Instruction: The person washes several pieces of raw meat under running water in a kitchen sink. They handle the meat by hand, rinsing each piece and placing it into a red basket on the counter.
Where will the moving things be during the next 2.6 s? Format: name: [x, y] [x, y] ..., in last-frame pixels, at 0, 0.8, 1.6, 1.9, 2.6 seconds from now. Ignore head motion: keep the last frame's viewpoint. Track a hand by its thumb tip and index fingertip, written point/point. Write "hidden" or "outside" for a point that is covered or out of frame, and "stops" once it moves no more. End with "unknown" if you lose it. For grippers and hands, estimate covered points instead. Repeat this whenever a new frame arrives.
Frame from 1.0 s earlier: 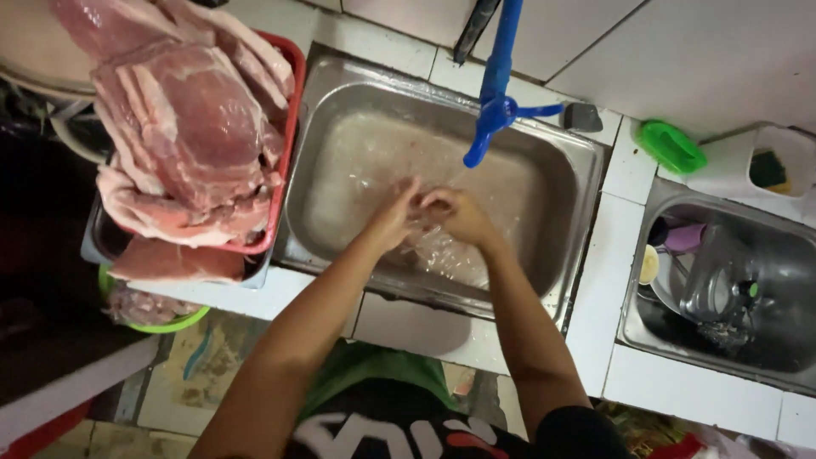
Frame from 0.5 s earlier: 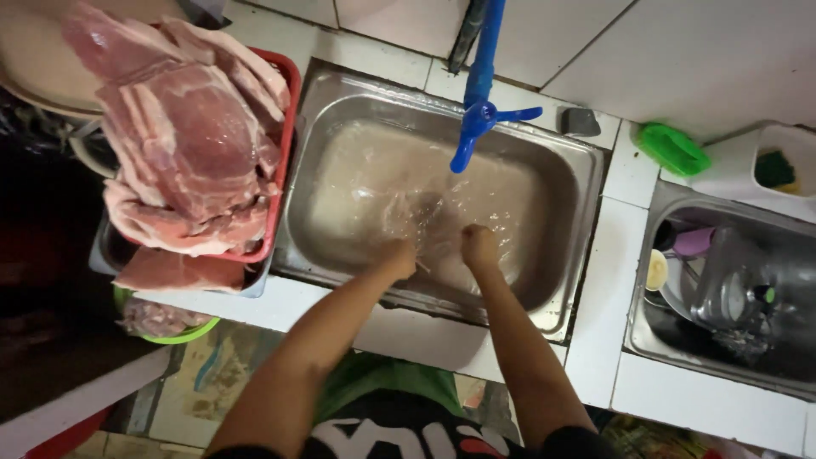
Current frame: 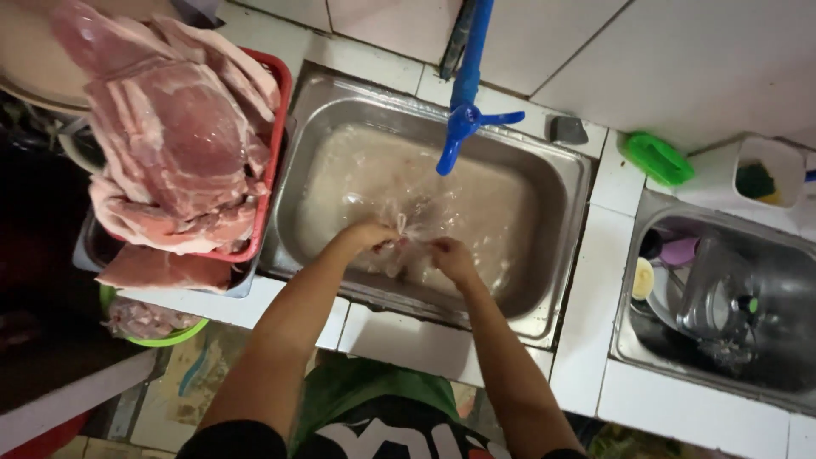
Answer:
clear plastic bag: [411, 237] [414, 229] [396, 216] [395, 215] [349, 194]
left hand: [398, 241]/[397, 240] [414, 175]/[416, 194] [265, 127]/[265, 123] [383, 233]/[379, 211] [315, 173]/[337, 154]
right hand: [430, 247]/[431, 241] [418, 194]/[409, 181] [418, 230]/[426, 244] [411, 214]/[412, 208] [419, 232]/[425, 236]

